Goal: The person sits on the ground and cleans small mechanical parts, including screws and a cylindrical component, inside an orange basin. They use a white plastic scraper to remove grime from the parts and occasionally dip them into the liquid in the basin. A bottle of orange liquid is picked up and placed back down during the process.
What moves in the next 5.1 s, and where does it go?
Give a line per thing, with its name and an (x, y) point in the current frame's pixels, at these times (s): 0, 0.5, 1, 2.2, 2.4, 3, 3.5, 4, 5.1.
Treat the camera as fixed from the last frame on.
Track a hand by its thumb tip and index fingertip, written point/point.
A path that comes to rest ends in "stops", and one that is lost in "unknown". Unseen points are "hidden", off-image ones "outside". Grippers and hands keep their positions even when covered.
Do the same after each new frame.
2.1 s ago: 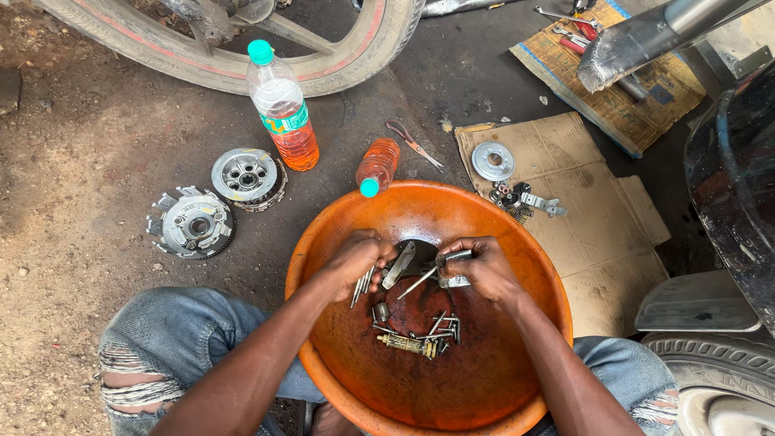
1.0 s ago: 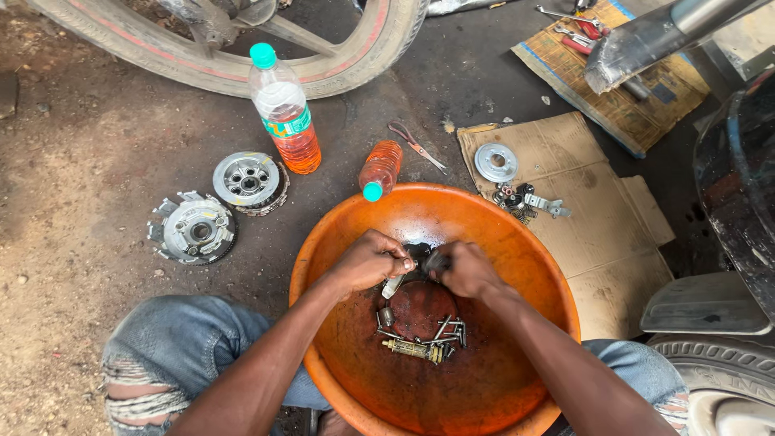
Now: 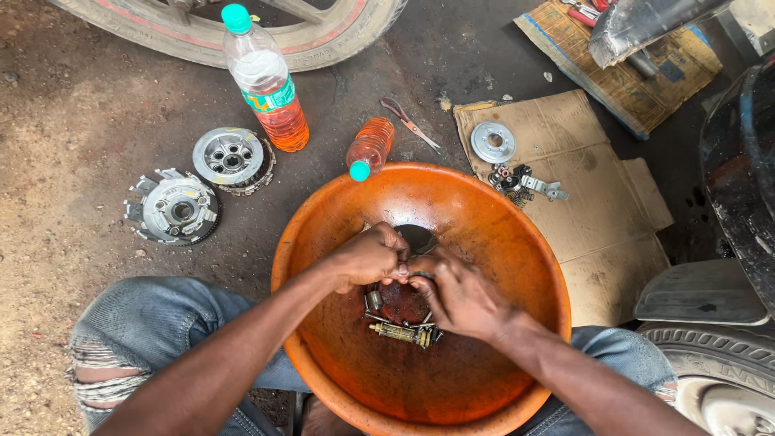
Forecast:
small brush with metal ferrule: hidden hidden (429, 268) (439, 259) (451, 238) (426, 236) (425, 253) (426, 286) (417, 271)
bunch of long bolts: hidden hidden hidden (391, 251) (386, 243) (395, 241) (367, 272) (340, 303) (337, 299)
left hand: (401, 275)/(400, 278) (407, 266)/(406, 271) (404, 270)/(405, 277) (398, 260)/(400, 258) (406, 256)/(406, 258) (407, 239)/(413, 252) (398, 269)/(398, 272) (399, 285)/(393, 297) (398, 282)/(391, 289)
right hand: (423, 282)/(421, 265) (419, 269)/(419, 258) (419, 272)/(418, 258) (440, 242)/(440, 236) (437, 237)/(447, 223) (448, 248)/(431, 220) (419, 267)/(424, 239) (417, 294)/(423, 282) (418, 295)/(418, 290)

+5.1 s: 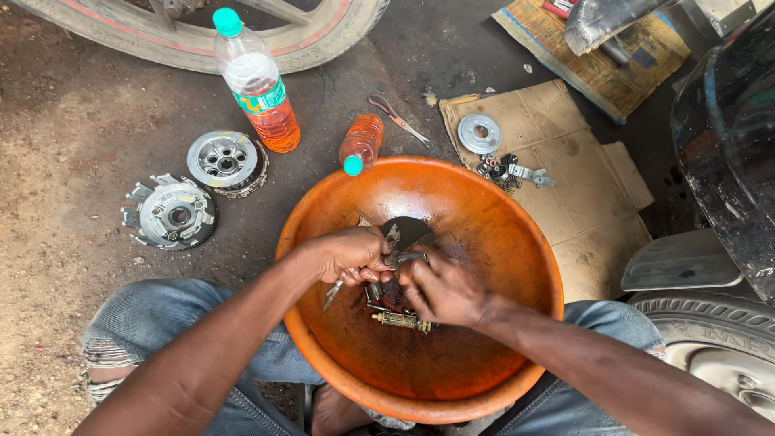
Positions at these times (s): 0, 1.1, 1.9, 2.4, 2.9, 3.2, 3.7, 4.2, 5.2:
flat scraper blade: hidden hidden (425, 230) (405, 230) (400, 233) stops
bunch of long bolts: (334, 291) (376, 260) (348, 285) (356, 289) (358, 292) (354, 289) (354, 292) (358, 295) (349, 296)
left hand: (392, 271)/(386, 278) (389, 254)/(400, 259) (389, 236)/(399, 249) (392, 236)/(402, 241) (385, 235)/(396, 238) (389, 232)/(396, 243) (389, 236)/(395, 249) stops
right hand: (412, 281)/(412, 275) (441, 263)/(424, 247) (430, 248)/(432, 243) (412, 249)/(411, 238) (414, 255)/(407, 240) stops

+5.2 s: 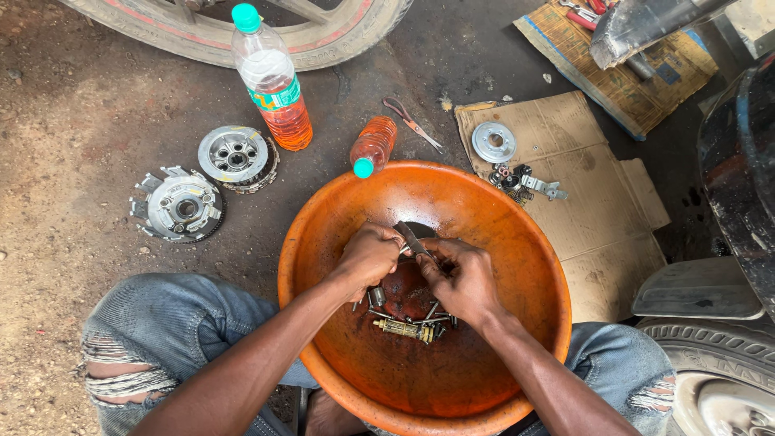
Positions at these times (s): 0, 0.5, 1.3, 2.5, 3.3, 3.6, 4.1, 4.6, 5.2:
flat scraper blade: (411, 240) (414, 247) (416, 239) (418, 246) (415, 245) (414, 241) (420, 244) (416, 279) (423, 260)
bunch of long bolts: (357, 302) (359, 294) (374, 301) (369, 293) (363, 295) (371, 298) (374, 294) (370, 291) (349, 286)
long steel bolt: (403, 248) (396, 242) (402, 255) (396, 251) (399, 246) (404, 250) (399, 246) (396, 246) (379, 243)
left hand: (398, 246)/(408, 254) (394, 231)/(403, 245) (405, 246)/(411, 249) (398, 236)/(408, 241) (396, 242)/(406, 242) (401, 248)/(410, 251) (394, 248)/(403, 241) (401, 231)/(406, 236) (384, 235)/(388, 240)
right hand: (427, 265)/(423, 244) (433, 271)/(426, 249) (434, 262)/(430, 243) (437, 269)/(433, 250) (439, 270)/(432, 254) (434, 264)/(426, 244) (437, 264)/(431, 245) (431, 292)/(430, 289) (444, 272)/(444, 240)

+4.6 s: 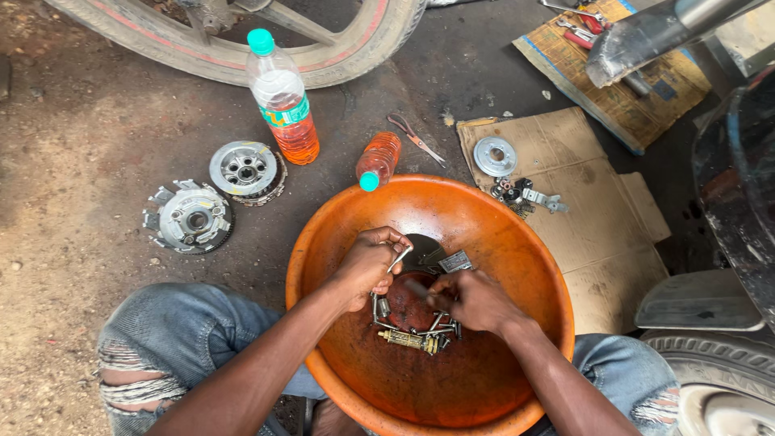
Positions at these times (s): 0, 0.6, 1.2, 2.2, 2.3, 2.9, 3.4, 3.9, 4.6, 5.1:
small brush with metal ferrule: (455, 263) (447, 265) (435, 246) (434, 269) (434, 278) (430, 272) (420, 286) (453, 255) (456, 249) (417, 247)
flat scraper blade: (419, 291) (422, 271) stops
bunch of long bolts: (374, 303) (354, 298) (348, 295) (358, 303) (360, 304) (357, 300) (394, 267) (369, 296) (374, 284) (373, 277)
long steel bolt: (400, 258) (383, 256) (400, 258) hidden hidden hidden hidden hidden (414, 287) (395, 277)
left hand: (404, 244)/(409, 249) (387, 247)/(391, 252) (393, 260)/(399, 267) (396, 281)/(405, 268) (407, 285)/(407, 272) (402, 284)/(409, 267) (402, 285)/(406, 263) (404, 273)/(408, 249) (391, 258)/(394, 249) (381, 216)/(388, 250)
right hand: (433, 303)/(433, 300) (446, 283)/(445, 253) (430, 257)/(433, 238) (430, 287)/(439, 249) (425, 295)/(432, 263) (414, 280)/(427, 250) (423, 279)/(421, 271) (444, 265)/(430, 255) (446, 274)/(435, 264) (389, 258)/(390, 243)

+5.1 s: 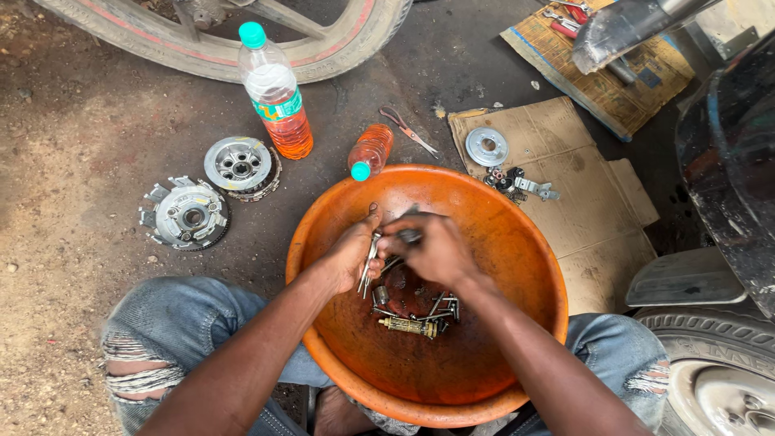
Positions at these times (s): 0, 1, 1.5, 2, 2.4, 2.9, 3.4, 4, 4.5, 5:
small brush with metal ferrule: (411, 235) hidden hidden hidden (432, 253) (421, 232) (426, 247) hidden hidden (435, 268)
bunch of long bolts: (368, 266) (354, 257) (357, 278) (360, 283) (381, 292) (385, 240) (389, 248) (396, 269) (398, 268) (399, 259)
steel bolt: (435, 305) (435, 305) (435, 305) (442, 282) (412, 248) (403, 242) hidden hidden hidden hidden
left hand: (374, 206)/(383, 239) (361, 202)/(364, 211) (380, 222)/(379, 233) (393, 231)/(394, 238) (416, 238)/(417, 246) (404, 247)/(405, 244) (397, 260)/(403, 257) (390, 291)/(403, 287) (402, 286)/(402, 283) (388, 273)/(394, 278)
right hand: (383, 246)/(384, 232) (425, 267)/(415, 257) (453, 280)/(436, 279) (477, 282)/(464, 278) (424, 287)/(424, 273) (426, 232)/(422, 217) (417, 259)/(422, 240) (422, 295)/(419, 283) (428, 294)/(425, 292) (423, 276)/(424, 272)

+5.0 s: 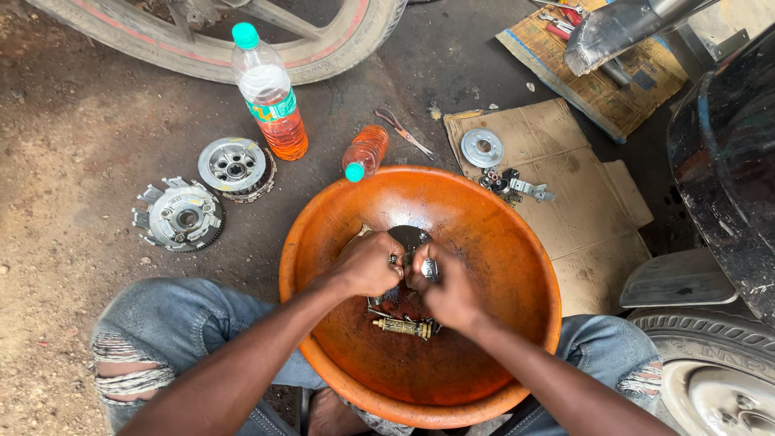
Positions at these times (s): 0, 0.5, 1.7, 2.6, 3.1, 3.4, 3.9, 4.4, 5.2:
small brush with metal ferrule: (427, 268) (424, 256) (427, 261) (434, 254) (432, 249) (439, 249) (437, 282) (438, 273) (402, 238)
bunch of long bolts: (392, 259) (380, 249) (387, 257) (398, 263) (390, 256) (381, 249) (351, 267) (367, 247) (362, 242)
left hand: (381, 273)/(387, 278) (396, 261)/(400, 256) (384, 266)/(402, 256) (390, 271)/(412, 261) (398, 268)/(408, 264) (400, 258)/(406, 260) (374, 226)/(371, 233) (397, 254)/(391, 256) (385, 250)/(386, 248)
right hand: (415, 275)/(416, 271) (414, 271)/(411, 248) (414, 262)/(413, 250) (424, 253)/(419, 246) (415, 252)/(416, 239) (426, 248)/(421, 235) (432, 305)/(423, 269) (441, 293)/(436, 278) (425, 242)/(412, 243)

